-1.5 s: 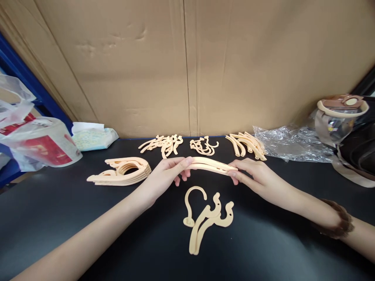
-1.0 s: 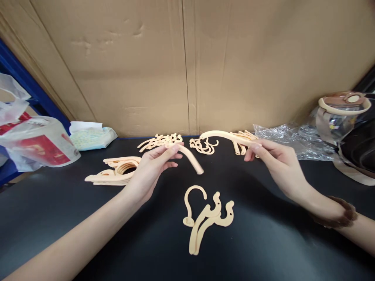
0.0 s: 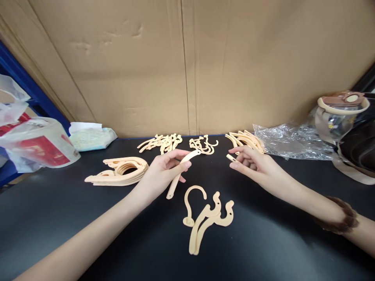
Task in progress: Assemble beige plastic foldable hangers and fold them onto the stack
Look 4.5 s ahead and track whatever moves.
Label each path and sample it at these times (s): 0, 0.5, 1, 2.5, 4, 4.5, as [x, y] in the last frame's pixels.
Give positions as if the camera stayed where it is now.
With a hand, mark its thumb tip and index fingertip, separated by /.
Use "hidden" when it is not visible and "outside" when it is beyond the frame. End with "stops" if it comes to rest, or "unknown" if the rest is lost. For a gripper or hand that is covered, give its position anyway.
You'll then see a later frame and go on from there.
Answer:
beige curved hanger arm: [179, 169] [180, 175] [175, 178] [173, 178] [188, 169] [181, 189]
beige curved hanger arm: [243, 165] [232, 187] stops
beige hanger hook: [189, 199] [189, 199] [192, 194] [194, 186] [213, 157] [226, 164]
left hand: [193, 162]/[193, 158] [192, 166]/[188, 171] [190, 169]/[181, 180] [196, 157]/[189, 172] [191, 165]/[192, 177] [217, 199]/[194, 204]
right hand: [233, 162]/[229, 155] [234, 168]/[226, 163] [217, 219]/[202, 197] [219, 247]/[193, 213] [218, 168]/[220, 174] [217, 181]/[217, 180]

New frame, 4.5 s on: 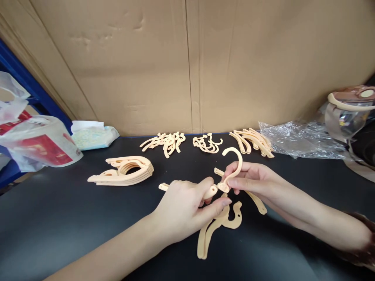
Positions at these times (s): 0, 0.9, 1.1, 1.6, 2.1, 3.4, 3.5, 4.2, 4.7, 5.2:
beige curved hanger arm: [187, 189] [188, 196] [187, 190] [184, 183] [181, 202] [176, 199] [178, 194] [185, 204] [190, 204] [189, 196]
beige curved hanger arm: [249, 193] [249, 193] [249, 193] [245, 190] [240, 167] [228, 185] [230, 175] [231, 176] [233, 178] [232, 179]
beige hanger hook: [236, 164] [227, 178] [233, 169] [192, 145] [199, 153] [191, 147] [189, 145] [213, 155] [212, 156] [206, 155]
left hand: [225, 200]/[201, 205] [221, 204]/[202, 212] [222, 198]/[206, 203] [201, 163]/[202, 168] [209, 175]/[208, 180] [207, 162]/[207, 171] [200, 157]/[206, 167] [213, 176]/[227, 174] [218, 185]/[230, 183] [216, 184]/[223, 178]
right hand: [226, 182]/[226, 181] [220, 201]/[224, 203] [222, 184]/[224, 187] [234, 186]/[248, 186] [235, 164]/[232, 156] [225, 190]/[215, 185] [227, 179]/[219, 177] [232, 180]/[224, 176] [233, 183]/[227, 181] [230, 182]/[227, 183]

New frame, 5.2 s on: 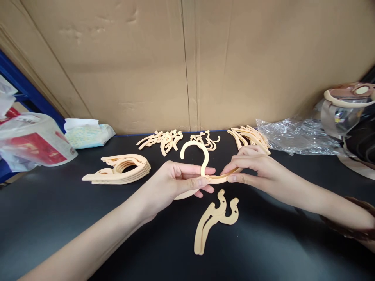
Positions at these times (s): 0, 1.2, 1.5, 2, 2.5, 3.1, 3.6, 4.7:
beige curved hanger arm: [185, 194] [183, 180] [197, 162] [201, 158] [220, 177] [226, 166] [226, 168] [224, 173]
beige curved hanger arm: [229, 176] [226, 177] [231, 162] [248, 154] hidden hidden hidden [306, 193]
beige hanger hook: [202, 152] [210, 146] [222, 126] [232, 118] [274, 139] [270, 137] [266, 139] [267, 136]
beige notched hanger extension: [208, 212] [208, 212] [208, 212] [208, 212] [208, 212] [197, 216] [201, 190] [190, 174]
left hand: [213, 181]/[219, 175] [210, 176]/[214, 160] [197, 164]/[201, 154] [196, 165]/[196, 161] [209, 180]/[209, 167] [217, 200]/[209, 205] [206, 192]/[201, 188] [202, 177]/[187, 182]
right hand: [227, 178]/[223, 180] [223, 180]/[226, 183] [229, 162]/[237, 168] [237, 158]/[239, 133] [224, 180]/[218, 167] [229, 170]/[220, 162] [226, 171]/[220, 168] [224, 177]/[215, 170]

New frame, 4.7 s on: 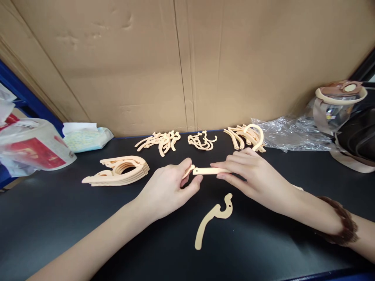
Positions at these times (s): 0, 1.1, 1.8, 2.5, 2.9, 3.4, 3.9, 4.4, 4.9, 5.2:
beige curved hanger arm: [220, 171] [218, 173] [216, 176] [217, 181] [218, 183] [216, 184] [214, 188] [214, 186] [214, 184] [218, 176]
beige hanger hook: [258, 134] [256, 134] [251, 136] [251, 140] [250, 143] [243, 150] [240, 154] [242, 154] [243, 155] [254, 148]
beige notched hanger extension: [187, 173] [190, 175] hidden hidden hidden hidden hidden hidden hidden [183, 178]
left hand: [199, 175]/[184, 181] [201, 177]/[182, 187] [203, 183]/[183, 190] [203, 186]/[182, 192] [204, 190]/[184, 192] [203, 188]/[182, 188] [206, 195]/[182, 189] [205, 193]/[187, 186] [204, 192]/[195, 180] [194, 177]/[187, 176]
right hand: [219, 174]/[212, 169] [221, 177]/[211, 172] [220, 180]/[211, 176] [221, 184]/[212, 181] [222, 187]/[214, 185] [222, 190]/[216, 192] [222, 191]/[217, 196] [221, 191]/[215, 195] [220, 189]/[217, 194] [219, 183]/[217, 183]

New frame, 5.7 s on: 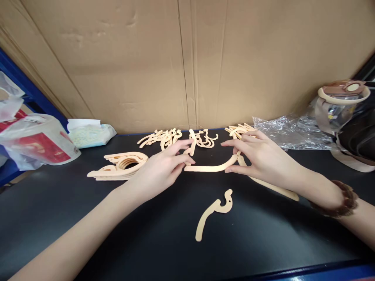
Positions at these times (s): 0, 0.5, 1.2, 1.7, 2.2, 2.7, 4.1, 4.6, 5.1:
beige curved hanger arm: [213, 169] [211, 178] [208, 176] [201, 181] [195, 184] [193, 182] hidden hidden [173, 161]
beige curved hanger arm: [268, 185] [265, 187] [237, 176] [232, 176] [225, 185] [222, 186] [184, 182] [191, 175] [197, 176]
beige hanger hook: [243, 143] [234, 140] [228, 148] [219, 165] [209, 173] [208, 171] [181, 174] [182, 168] [184, 161]
beige notched hanger extension: [192, 148] [203, 160] hidden hidden hidden hidden hidden hidden [186, 156]
beige notched hanger extension: [213, 208] [213, 208] [213, 208] [213, 208] [213, 208] [213, 208] [225, 189] [228, 180] [228, 180]
left hand: [183, 164]/[192, 167] [200, 184]/[206, 164] [191, 179]/[205, 179] [186, 169]/[198, 177] [186, 171]/[194, 180] [190, 170]/[202, 169] [171, 171]/[193, 166] [198, 175]/[195, 172] [199, 182]/[201, 180]
right hand: [227, 169]/[224, 147] [225, 175]/[220, 144] [224, 177]/[214, 151] [221, 193]/[211, 174] [219, 197]/[213, 184] [219, 184]/[214, 181] [223, 194]/[217, 182] [230, 181]/[224, 183] [231, 170]/[220, 171]

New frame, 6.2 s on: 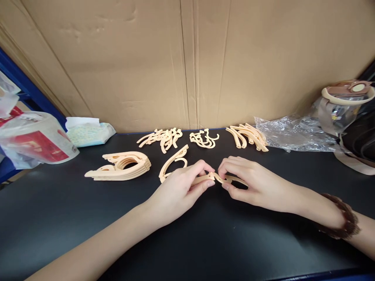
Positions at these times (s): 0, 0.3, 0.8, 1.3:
beige curved hanger arm: [169, 162] [165, 160] [163, 160] [161, 159]
beige notched hanger extension: [179, 154] [173, 151] [170, 150] [167, 150]
right hand: [227, 185]/[226, 187] [220, 187]/[217, 182] [221, 189]/[215, 187] [224, 191]/[219, 192]

